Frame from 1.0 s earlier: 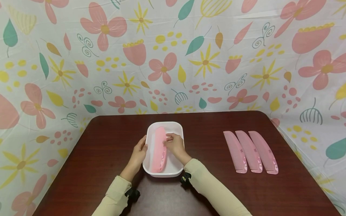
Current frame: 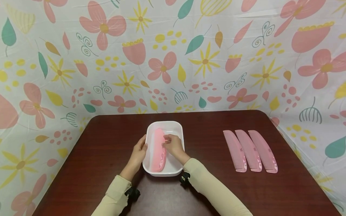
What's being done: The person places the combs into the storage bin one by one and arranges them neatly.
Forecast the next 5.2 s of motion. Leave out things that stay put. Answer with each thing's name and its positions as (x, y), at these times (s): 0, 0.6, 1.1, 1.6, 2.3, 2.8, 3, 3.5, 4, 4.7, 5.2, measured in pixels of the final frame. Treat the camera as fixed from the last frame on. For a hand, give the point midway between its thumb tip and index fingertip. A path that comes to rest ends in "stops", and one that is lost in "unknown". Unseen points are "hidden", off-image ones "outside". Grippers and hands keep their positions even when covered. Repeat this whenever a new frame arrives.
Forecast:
right hand: (168, 141) (170, 135) (177, 129) (187, 124) (208, 122) (222, 125) (228, 126) (238, 131) (242, 136) (239, 142) (238, 144)

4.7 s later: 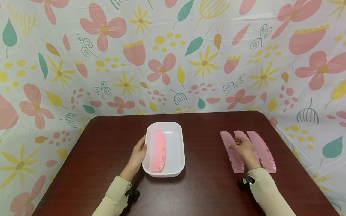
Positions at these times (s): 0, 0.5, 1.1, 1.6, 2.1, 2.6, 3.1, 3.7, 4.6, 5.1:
pink plastic comb: (232, 152) (230, 152) (229, 153) (227, 152) (223, 151) (218, 146) (212, 143) (205, 138) (189, 138) (184, 140)
right hand: (238, 142) (237, 144) (236, 145) (235, 144) (235, 143) (230, 140) (224, 136) (217, 131) (200, 131) (194, 133)

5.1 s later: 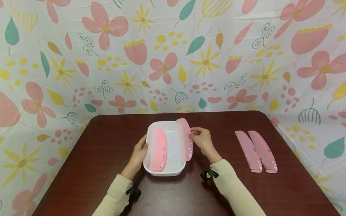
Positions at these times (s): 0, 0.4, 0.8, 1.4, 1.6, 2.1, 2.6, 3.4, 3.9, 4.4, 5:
pink plastic comb: (185, 139) (182, 141) (182, 142) (180, 146) (174, 151) stops
right hand: (195, 132) (192, 134) (192, 135) (188, 137) (189, 136) (192, 133) (199, 130) (219, 130) (238, 130) (249, 132) (254, 138)

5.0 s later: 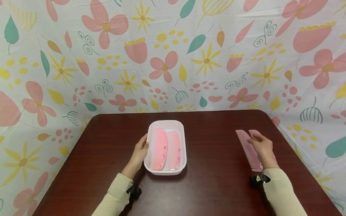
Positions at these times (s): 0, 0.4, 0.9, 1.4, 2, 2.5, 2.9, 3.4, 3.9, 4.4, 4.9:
pink plastic comb: (250, 151) (249, 150) (248, 151) (247, 151) (244, 151) (244, 151) (242, 151) (239, 149) (233, 147) (228, 147) (219, 147)
right hand: (255, 137) (256, 141) (253, 143) (257, 144) (255, 145) (254, 145) (252, 146) (251, 144) (247, 142) (241, 141) (232, 139)

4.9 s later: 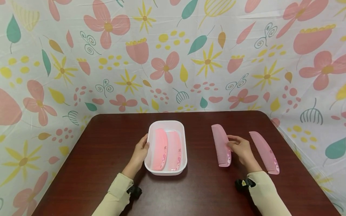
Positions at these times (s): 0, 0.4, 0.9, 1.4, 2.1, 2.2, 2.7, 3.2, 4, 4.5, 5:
pink plastic comb: (222, 145) (217, 144) (210, 141) (203, 140) (192, 139) (191, 139) (187, 141) (186, 143) (176, 150) stops
right hand: (233, 140) (227, 138) (221, 136) (213, 134) (202, 133) (201, 133) (197, 135) (195, 136) (192, 137) (201, 134) (218, 130)

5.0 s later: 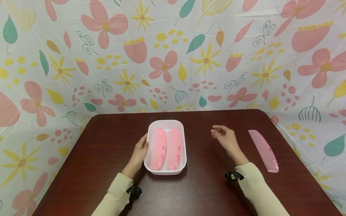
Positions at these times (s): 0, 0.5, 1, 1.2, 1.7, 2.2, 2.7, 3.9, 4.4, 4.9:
pink plastic comb: (265, 151) (265, 151) (265, 151) (265, 151) (265, 151) (263, 151) (262, 151) (260, 152) (255, 149) (249, 146)
right hand: (217, 129) (236, 124) (256, 128) (263, 129) (272, 136) (272, 142) (272, 146) (270, 148) (269, 145) (261, 142)

